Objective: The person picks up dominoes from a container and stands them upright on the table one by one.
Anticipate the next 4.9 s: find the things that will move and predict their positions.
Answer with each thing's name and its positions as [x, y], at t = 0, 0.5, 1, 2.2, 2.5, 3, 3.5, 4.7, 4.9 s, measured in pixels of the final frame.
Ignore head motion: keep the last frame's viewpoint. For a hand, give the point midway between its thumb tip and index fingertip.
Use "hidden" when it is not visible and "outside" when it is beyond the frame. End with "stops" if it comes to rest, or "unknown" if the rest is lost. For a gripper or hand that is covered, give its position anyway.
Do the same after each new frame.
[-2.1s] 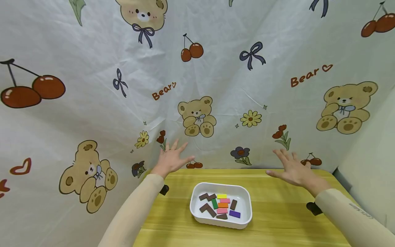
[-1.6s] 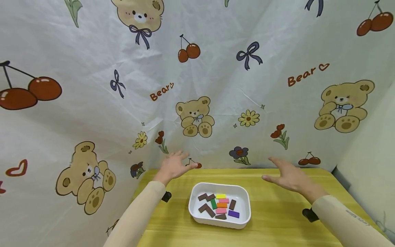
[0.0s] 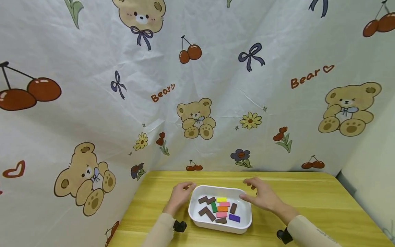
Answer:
purple domino: [235, 218] [235, 218] [235, 218] [235, 218] [235, 218] hidden hidden [229, 209] [229, 207]
right hand: [245, 191] [241, 195] [240, 201] [229, 209] [232, 212] [235, 215] [235, 217] [232, 215] [230, 212]

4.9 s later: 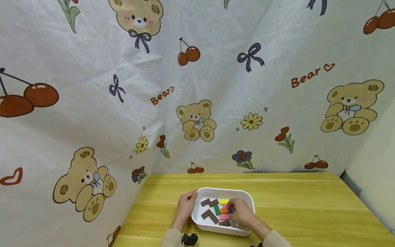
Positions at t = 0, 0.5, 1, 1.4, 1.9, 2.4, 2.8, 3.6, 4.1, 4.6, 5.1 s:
purple domino: [231, 210] [233, 202] [241, 198] [248, 197] [256, 196] [259, 201] [258, 203] stops
right hand: [233, 215] [234, 205] [242, 201] [250, 198] [258, 196] [261, 202] [260, 204] [260, 202] [257, 196] [245, 193] [235, 196]

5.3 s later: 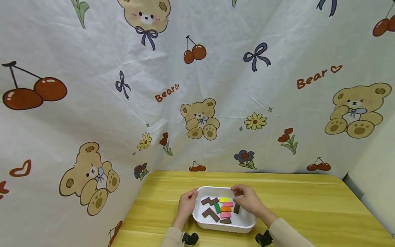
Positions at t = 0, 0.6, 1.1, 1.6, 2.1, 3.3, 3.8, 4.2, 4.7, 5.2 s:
brown domino: [237, 208] [237, 208] [233, 211] [231, 211] hidden [230, 200] [233, 196] [236, 196] [241, 198] [250, 194]
right hand: [235, 197] [233, 201] [236, 205] [235, 212] [234, 216] [232, 204] [233, 200] [237, 200] [242, 201] [251, 197]

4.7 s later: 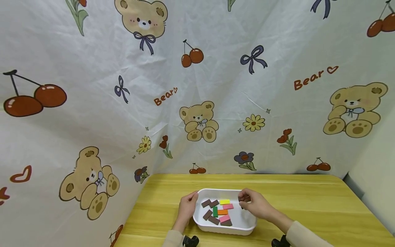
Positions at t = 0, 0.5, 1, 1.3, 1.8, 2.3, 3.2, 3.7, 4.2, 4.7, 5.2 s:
brown domino: [241, 199] [249, 196] [258, 195] [263, 198] [264, 202] stops
right hand: [242, 203] [251, 198] [260, 195] [265, 195] [268, 200] [269, 204] [268, 205] [269, 201] [263, 198] [251, 196] [238, 198]

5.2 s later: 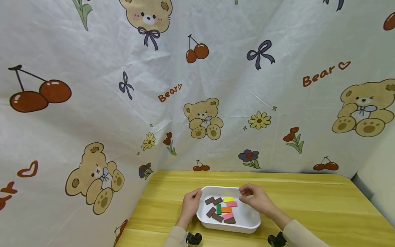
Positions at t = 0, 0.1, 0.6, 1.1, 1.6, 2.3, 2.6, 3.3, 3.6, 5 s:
pink domino: [231, 204] [231, 204] [231, 204] [231, 204] [229, 205] [231, 206] [232, 206] [232, 206] [231, 203] [236, 193]
right hand: [242, 197] [240, 197] [233, 200] [232, 202] [231, 205] [235, 209] [235, 208] [233, 208] [234, 205] [237, 196]

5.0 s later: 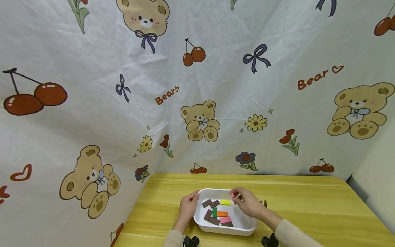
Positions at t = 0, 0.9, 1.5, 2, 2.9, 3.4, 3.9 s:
pink domino: [233, 196] [246, 195] [256, 196] [266, 195] [271, 203] stops
right hand: [234, 199] [248, 199] [258, 198] [268, 197] [273, 203] [273, 205] [276, 201]

